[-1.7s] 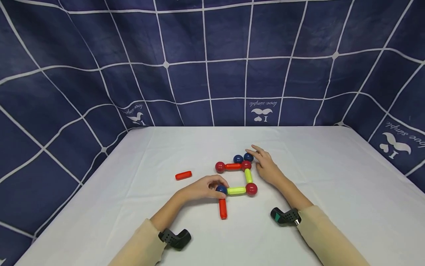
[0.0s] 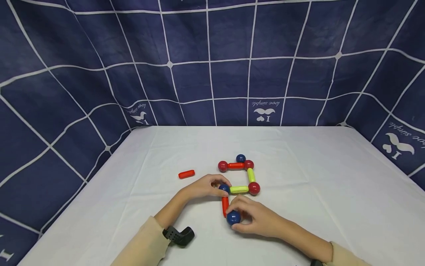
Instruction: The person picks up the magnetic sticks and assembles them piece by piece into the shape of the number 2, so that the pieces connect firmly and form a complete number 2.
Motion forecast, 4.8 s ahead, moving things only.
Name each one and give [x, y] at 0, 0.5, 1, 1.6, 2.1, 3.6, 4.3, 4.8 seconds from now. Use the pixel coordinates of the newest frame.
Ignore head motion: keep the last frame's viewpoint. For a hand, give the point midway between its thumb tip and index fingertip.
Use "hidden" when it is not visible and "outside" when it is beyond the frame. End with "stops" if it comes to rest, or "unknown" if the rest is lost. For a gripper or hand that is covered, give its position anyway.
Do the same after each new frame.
red magnetic stick: [187, 174] [187, 174] [187, 174] [187, 174] hidden [242, 202] [246, 221] [245, 224]
left hand: [227, 193] [227, 191] [228, 191] [228, 191] [208, 173] [236, 209] [241, 227] [243, 229]
right hand: [226, 224] [224, 230] [227, 213] [249, 189] stops

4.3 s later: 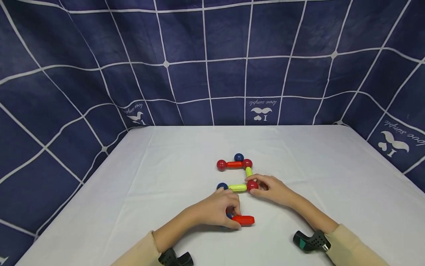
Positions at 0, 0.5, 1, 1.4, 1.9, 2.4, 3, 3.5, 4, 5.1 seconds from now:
blue magnetic ball: [239, 157] [239, 157] [239, 157] [238, 158] [243, 151] [253, 163] [263, 200] [264, 221] [263, 225] [260, 221]
left hand: [238, 227] [240, 228] [242, 227] [241, 226] [241, 226] [241, 226] [241, 226] [241, 226] [241, 226] [241, 218]
right hand: [246, 188] [246, 186] [247, 158] [238, 155] [242, 151] [251, 163] [260, 201] [261, 224] [261, 228] [257, 219]

